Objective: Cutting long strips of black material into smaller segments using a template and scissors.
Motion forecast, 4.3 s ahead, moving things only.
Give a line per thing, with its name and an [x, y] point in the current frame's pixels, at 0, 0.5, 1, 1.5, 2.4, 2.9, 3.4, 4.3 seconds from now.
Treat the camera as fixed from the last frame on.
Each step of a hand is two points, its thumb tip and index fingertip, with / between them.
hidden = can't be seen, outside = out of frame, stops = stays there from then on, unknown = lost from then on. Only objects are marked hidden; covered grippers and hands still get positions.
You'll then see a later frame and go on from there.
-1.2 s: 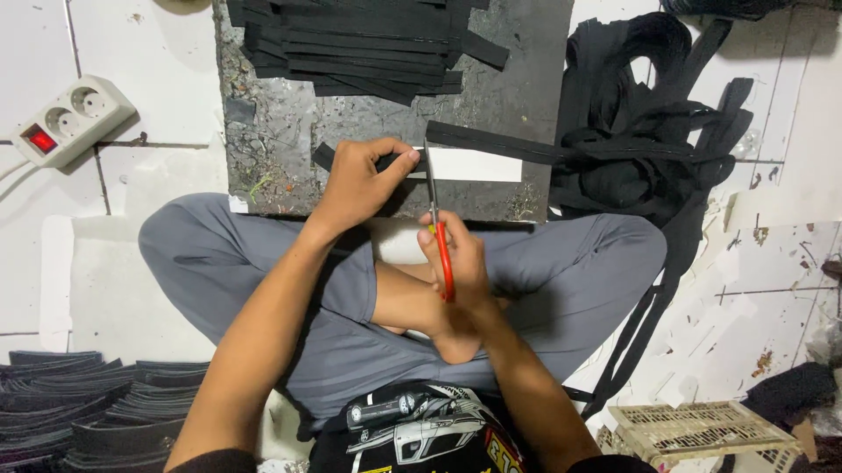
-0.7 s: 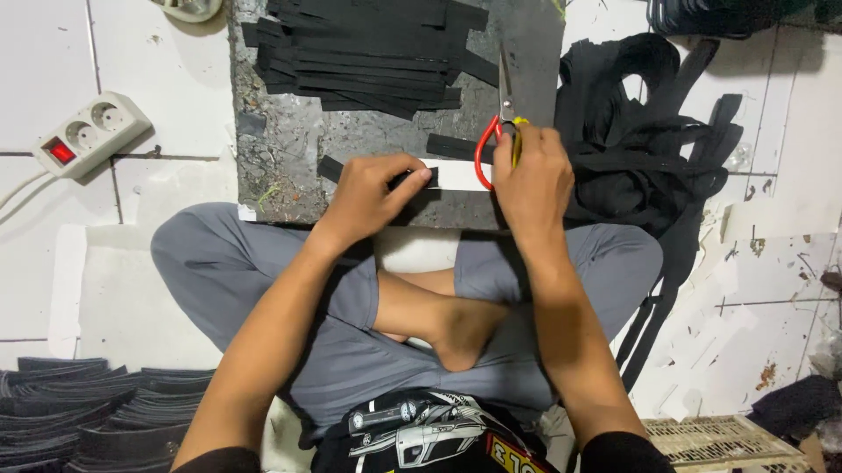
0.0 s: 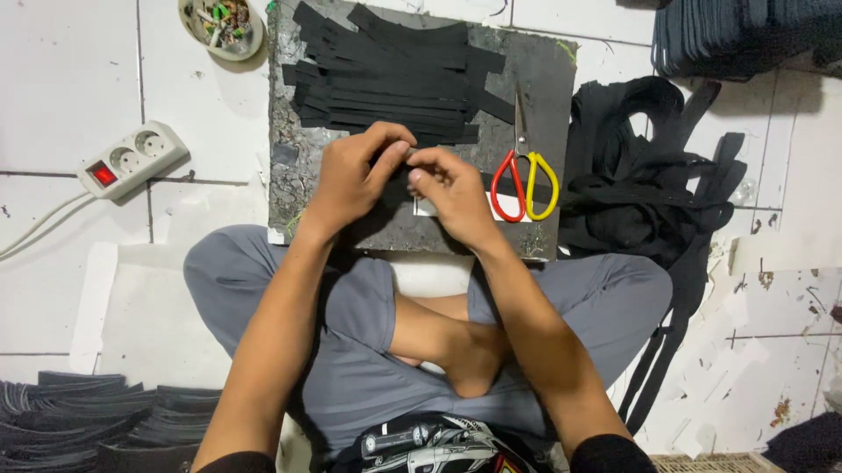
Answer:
scissors with red and yellow handles: [522, 158] [522, 158] [524, 164] [540, 120] stops
short black strip segment: [397, 160] [402, 127] hidden hidden hidden hidden hidden hidden
long black strip: [489, 187] [489, 187] [497, 192] [524, 201] [542, 228] [550, 223] [536, 222] [533, 221]
left hand: [400, 144]/[403, 138] [363, 104]/[354, 90] [449, 192]/[450, 171] [467, 189]/[464, 181] [433, 212]/[438, 204] [510, 256]/[516, 208] stops
right hand: [414, 177]/[410, 161] [452, 122]/[464, 103] [519, 194]/[538, 162] [542, 155]/[554, 121] [542, 213]/[548, 204] [543, 211]/[547, 206] [548, 208]/[549, 200] [549, 207]/[550, 199]

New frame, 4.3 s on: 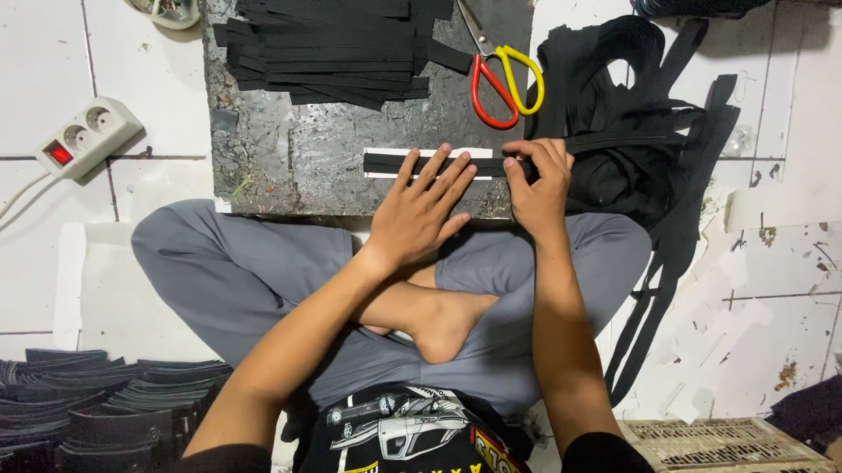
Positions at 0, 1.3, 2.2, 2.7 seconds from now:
right hand: [507, 160]/[507, 151] [507, 159]/[508, 148] [509, 152]/[513, 140] [509, 86]/[510, 45]

